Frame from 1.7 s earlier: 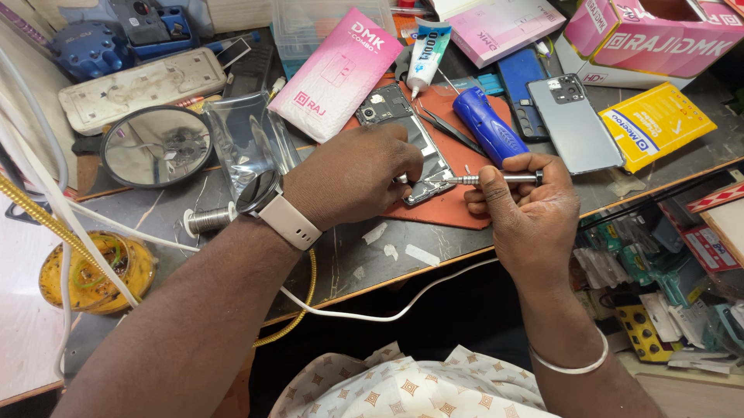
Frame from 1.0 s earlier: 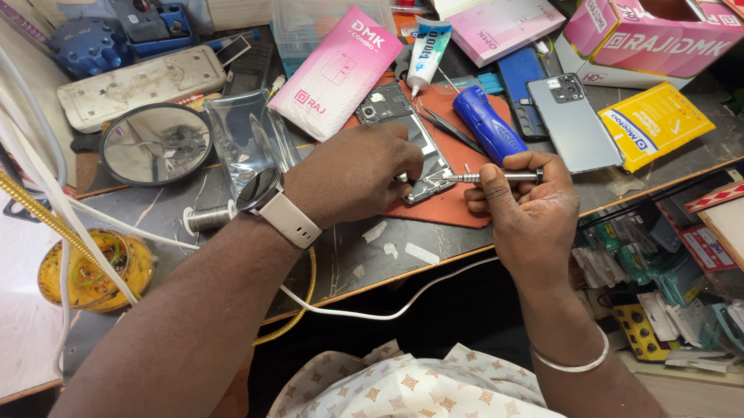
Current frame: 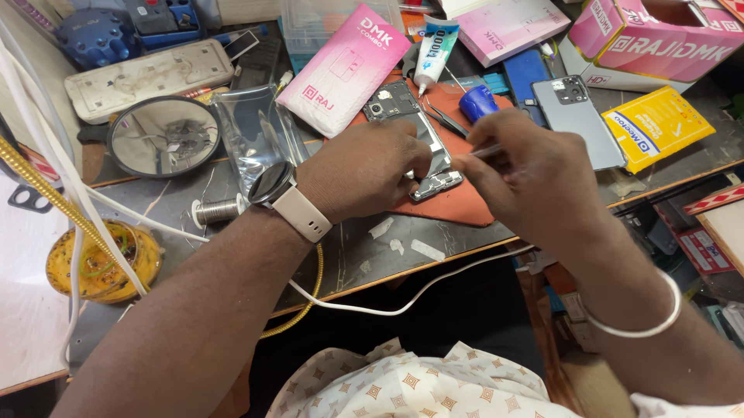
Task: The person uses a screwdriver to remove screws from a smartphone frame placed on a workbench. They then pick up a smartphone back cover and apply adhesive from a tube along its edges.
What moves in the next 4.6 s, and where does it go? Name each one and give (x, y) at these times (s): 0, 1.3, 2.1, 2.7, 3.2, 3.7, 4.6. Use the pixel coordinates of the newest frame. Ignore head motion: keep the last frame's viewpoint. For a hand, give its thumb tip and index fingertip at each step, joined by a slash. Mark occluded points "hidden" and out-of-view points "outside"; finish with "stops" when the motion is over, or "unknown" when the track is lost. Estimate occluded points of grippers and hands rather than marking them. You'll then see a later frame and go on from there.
silver precision screwdriver: (486, 152) (468, 146) (595, 42) (615, 52) (497, 184) (502, 184) (503, 182)
left hand: (410, 188)/(415, 178) (413, 196)/(380, 176) (409, 181)/(381, 169) (416, 160)/(394, 147) (425, 187)/(421, 167) (426, 185)/(428, 167) (421, 196)/(412, 167)
right hand: (456, 166)/(475, 138) (448, 162)/(454, 124) (584, 52)/(606, 31) (587, 61)/(620, 27) (486, 184)/(513, 164) (489, 188)/(518, 167) (487, 188)/(521, 161)

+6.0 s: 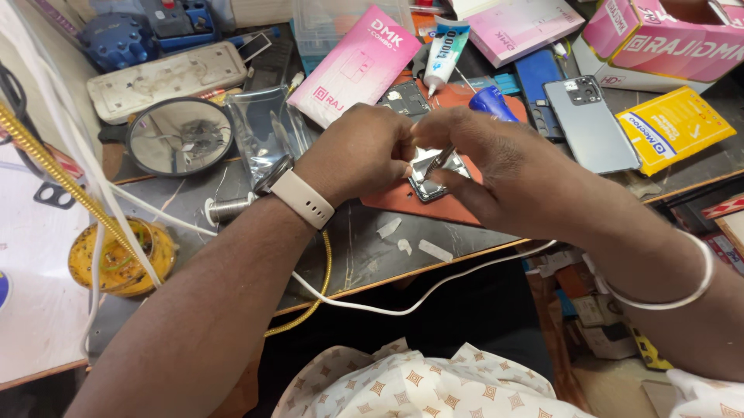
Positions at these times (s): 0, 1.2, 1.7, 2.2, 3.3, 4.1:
silver precision screwdriver: (442, 158) (452, 160) (449, 158) (440, 160) (310, 224) (310, 224)
flat pink DMK Combo box: (355, 66) (372, 51) (327, 2) (299, 35) (295, 45) (295, 45)
grey smartphone back cover: (591, 124) (591, 124) (591, 124) (591, 124) (593, 104) (360, 99)
left hand: (406, 172)/(402, 157) (375, 130)/(353, 79) (307, 77)/(294, 46) (317, 78)/(305, 53) (386, 77)/(362, 72) (347, 17)/(391, 60)
right hand: (428, 178)/(426, 133) (431, 179)/(433, 130) (429, 179)/(430, 131) (433, 177)/(428, 141) (569, 133)/(648, 82) (440, 14)/(458, 28)

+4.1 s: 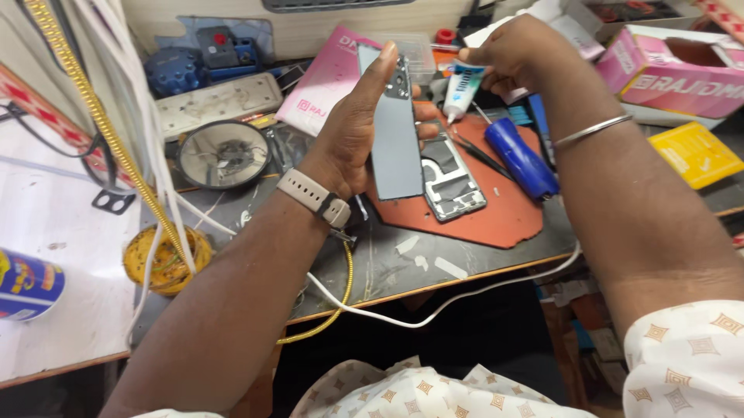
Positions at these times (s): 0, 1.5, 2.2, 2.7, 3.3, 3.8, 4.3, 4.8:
grey smartphone back cover: (393, 122) (432, 143) (432, 143) (433, 140) (438, 137) (441, 134) (434, 136) (432, 133)
white and blue adhesive tube: (463, 88) (498, 70) (503, 73) (519, 78) (531, 84) (534, 90) (521, 107) (510, 121)
left hand: (386, 55)/(419, 89) (410, 65)/(458, 108) (410, 65)/(458, 107) (409, 63)/(459, 108) (408, 60)/(458, 102) (408, 56)/(453, 98) (402, 57)/(452, 101) (399, 54)/(446, 101)
right hand: (463, 51)/(479, 62) (511, 73)/(512, 55) (524, 74)/(520, 56) (529, 78)/(529, 61) (548, 91)/(544, 72) (551, 99)/(548, 79) (542, 110)/(537, 93) (548, 133)/(524, 105)

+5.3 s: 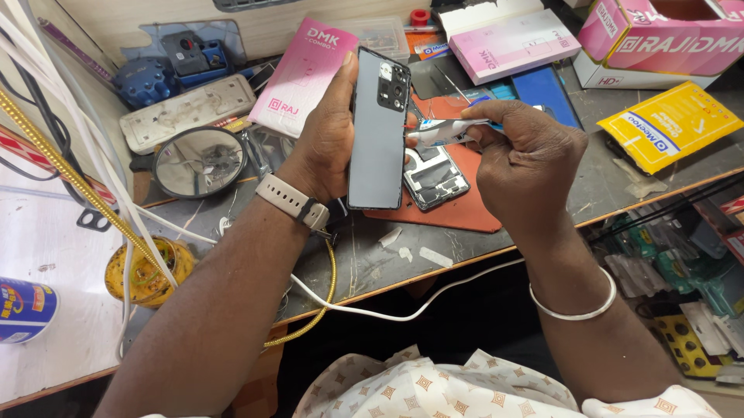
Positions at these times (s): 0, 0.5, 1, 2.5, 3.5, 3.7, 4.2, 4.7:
white and blue adhesive tube: (450, 131) (444, 148) (442, 173) (411, 66) (393, 171) (391, 188) (394, 203) (412, 203)
left hand: (345, 54)/(402, 89) (336, 53)/(399, 90) (326, 54)/(391, 85) (343, 58)/(414, 89) (338, 61)/(404, 88) (333, 61)/(403, 89) stops
right hand: (493, 127)/(469, 111) (487, 143)/(464, 130) (480, 167)/(462, 157) (434, 60)/(429, 48) (437, 167)/(415, 156) (435, 180)/(415, 170) (436, 193)/(415, 183) (444, 192)/(430, 184)

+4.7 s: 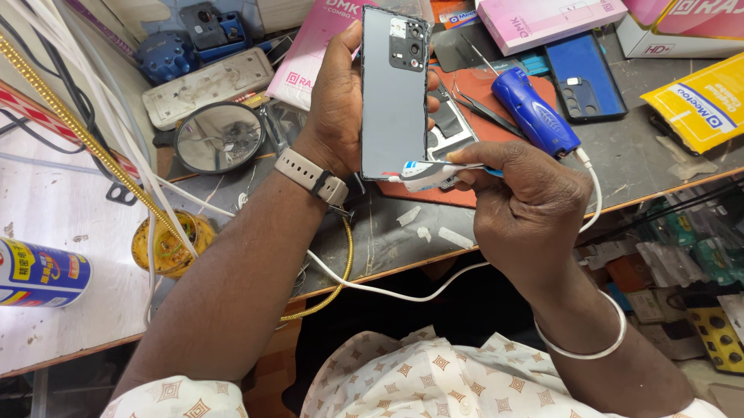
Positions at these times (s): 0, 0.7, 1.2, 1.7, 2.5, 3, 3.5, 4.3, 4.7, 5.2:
grey smartphone back cover: (394, 94) (391, 95) (391, 97) (392, 96) (400, 99) (404, 103) (405, 107) (407, 111) (401, 109) (398, 105)
white and blue adhesive tube: (437, 174) (461, 175) (467, 171) (470, 154) (477, 108) (491, 77) (502, 46) (453, 35) (421, 105) (403, 159)
left hand: (352, 21)/(426, 53) (349, 24)/(421, 53) (349, 25)/(418, 55) (352, 23)/(420, 53) (366, 22)/(431, 55) (374, 24)/(434, 60) (379, 26)/(439, 62) (385, 26)/(448, 65) (376, 30)/(435, 55) (368, 29)/(427, 54)
right hand: (472, 162)/(458, 152) (503, 168)/(485, 156) (514, 169)/(494, 152) (519, 151)/(497, 135) (537, 108)/(507, 93) (544, 71)/(517, 58) (562, 44)/(535, 31) (492, 23)/(481, 11) (474, 97)/(451, 86) (450, 144)/(430, 136)

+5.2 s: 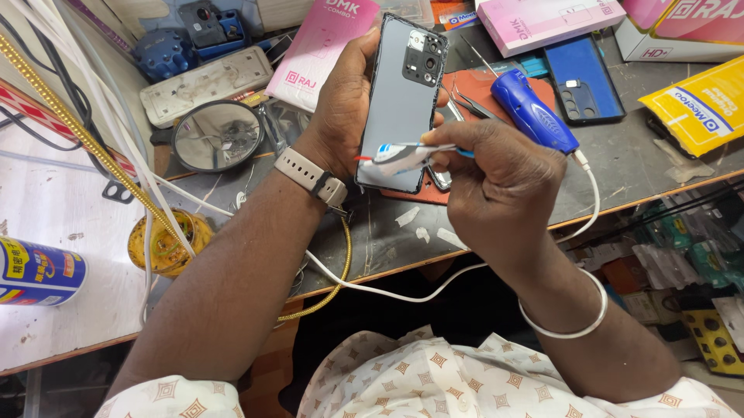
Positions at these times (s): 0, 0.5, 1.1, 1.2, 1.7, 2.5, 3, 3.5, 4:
grey smartphone back cover: (401, 103) (401, 102) (400, 100) (401, 100) (399, 102) (373, 81) (379, 87) (377, 88) (381, 109)
white and blue adhesive tube: (407, 157) (419, 175) (456, 179) (459, 181) (467, 165) (653, 60) (590, 65) (580, 65) (587, 63)
left hand: (372, 27)/(430, 53) (371, 28)/(434, 61) (370, 26)/(434, 63) (370, 26)/(434, 63) (369, 26)/(431, 62) outside/(393, 18) outside/(399, 30) outside/(395, 33) (334, 14)/(389, 46)
right hand: (454, 142)/(434, 134) (465, 161)/(443, 155) (500, 169)/(480, 160) (504, 171)/(483, 162) (517, 153)/(499, 146) (676, 68)/(679, 58) (606, 78)/(641, 73) (607, 73)/(624, 74) (531, 107)/(568, 90)

